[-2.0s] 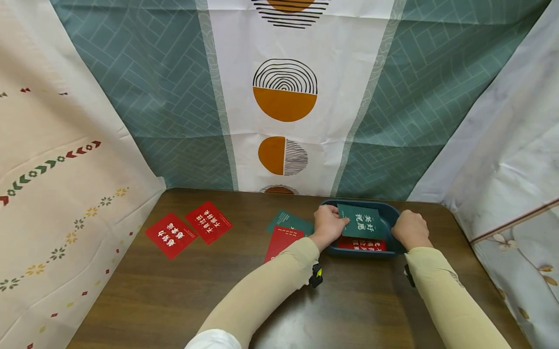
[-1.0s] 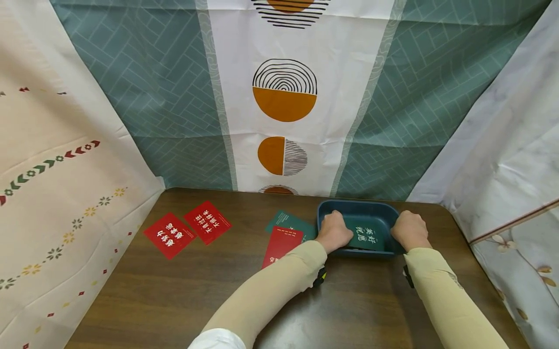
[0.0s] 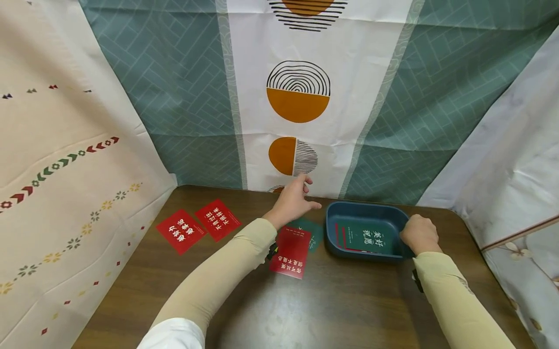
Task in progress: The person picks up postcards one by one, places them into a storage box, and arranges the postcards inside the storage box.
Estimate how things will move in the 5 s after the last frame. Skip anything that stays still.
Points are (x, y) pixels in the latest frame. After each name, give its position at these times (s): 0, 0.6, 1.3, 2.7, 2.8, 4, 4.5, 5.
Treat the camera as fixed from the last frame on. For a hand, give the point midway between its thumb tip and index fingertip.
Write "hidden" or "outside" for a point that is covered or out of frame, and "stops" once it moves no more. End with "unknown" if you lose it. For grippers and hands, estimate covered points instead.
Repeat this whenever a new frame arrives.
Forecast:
red postcard reading 你可以哭: (292, 252) (292, 252) (287, 247) (282, 251) (281, 250) (278, 219) (282, 206) (293, 194)
left hand: (315, 196) (301, 229) (295, 241) (290, 238) (287, 235) (268, 205) (269, 196) (275, 186)

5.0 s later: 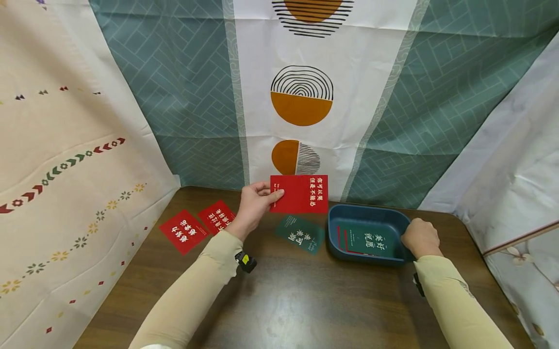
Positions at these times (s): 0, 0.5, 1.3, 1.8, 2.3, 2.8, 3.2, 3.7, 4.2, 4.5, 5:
red postcard reading 你可以哭: (299, 194) (308, 177) (332, 172) (353, 180) (365, 193) (366, 210) (370, 222) (371, 230) (372, 237) (371, 239) (370, 241)
left hand: (277, 188) (285, 174) (310, 167) (332, 175) (345, 188) (350, 204) (357, 213) (359, 220) (357, 224) (356, 227) (363, 224)

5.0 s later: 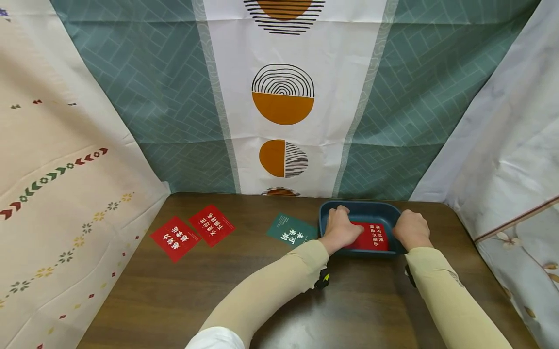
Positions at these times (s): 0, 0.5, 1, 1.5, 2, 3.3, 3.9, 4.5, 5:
green postcard reading 未来可期: (292, 232) (292, 232) (292, 232) (292, 232) (292, 232) (284, 233) (282, 227) (277, 223) (279, 222)
left hand: (353, 219) (323, 194) (284, 191) (272, 212) (280, 222) (279, 224) (274, 214) stops

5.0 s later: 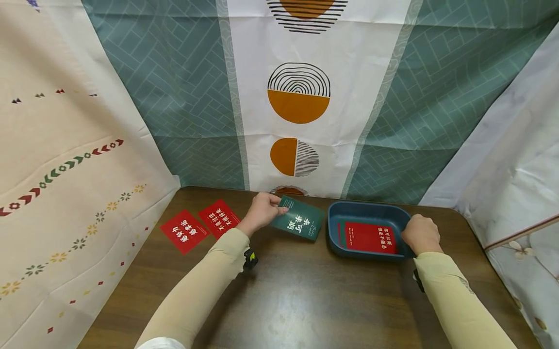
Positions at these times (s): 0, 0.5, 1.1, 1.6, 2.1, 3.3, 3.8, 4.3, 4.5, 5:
green postcard reading 未来可期: (298, 218) (299, 197) (309, 184) (328, 182) (357, 194) (372, 230) stops
left hand: (282, 210) (282, 191) (291, 182) (309, 182) (336, 192) (356, 225) (359, 231) (353, 231) (352, 229) (321, 196)

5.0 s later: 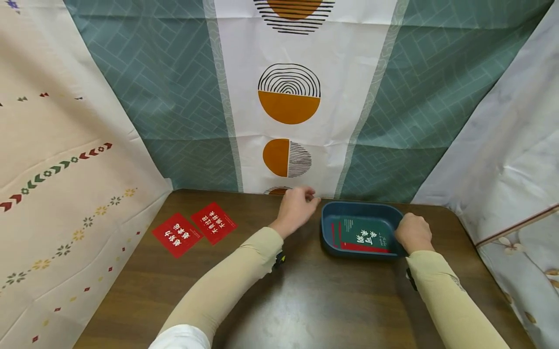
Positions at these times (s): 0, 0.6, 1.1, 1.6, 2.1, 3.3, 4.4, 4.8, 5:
red postcard reading 不负过往: (214, 223) (214, 223) (214, 223) (215, 221) (217, 223) (240, 228) (276, 213) (286, 196) (290, 192)
left hand: (314, 196) (235, 191) (213, 203) (208, 212) (208, 214) (232, 219) (262, 198) (268, 188) (272, 184)

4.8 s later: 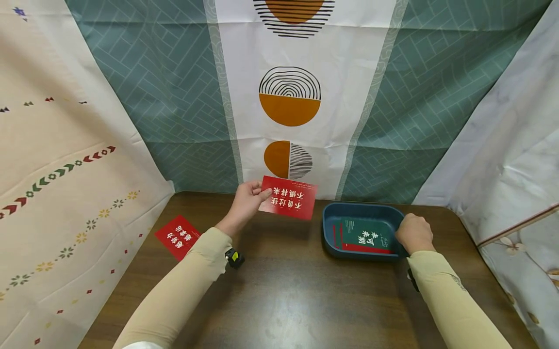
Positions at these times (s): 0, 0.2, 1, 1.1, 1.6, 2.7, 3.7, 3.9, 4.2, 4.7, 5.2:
red postcard reading 不负过往: (287, 198) (291, 194) (334, 193) (339, 194) (358, 195) (363, 213) (367, 233) stops
left hand: (270, 190) (273, 186) (313, 188) (318, 188) (336, 189) (346, 206) (353, 228) (352, 231) (351, 232) (349, 219) (320, 197)

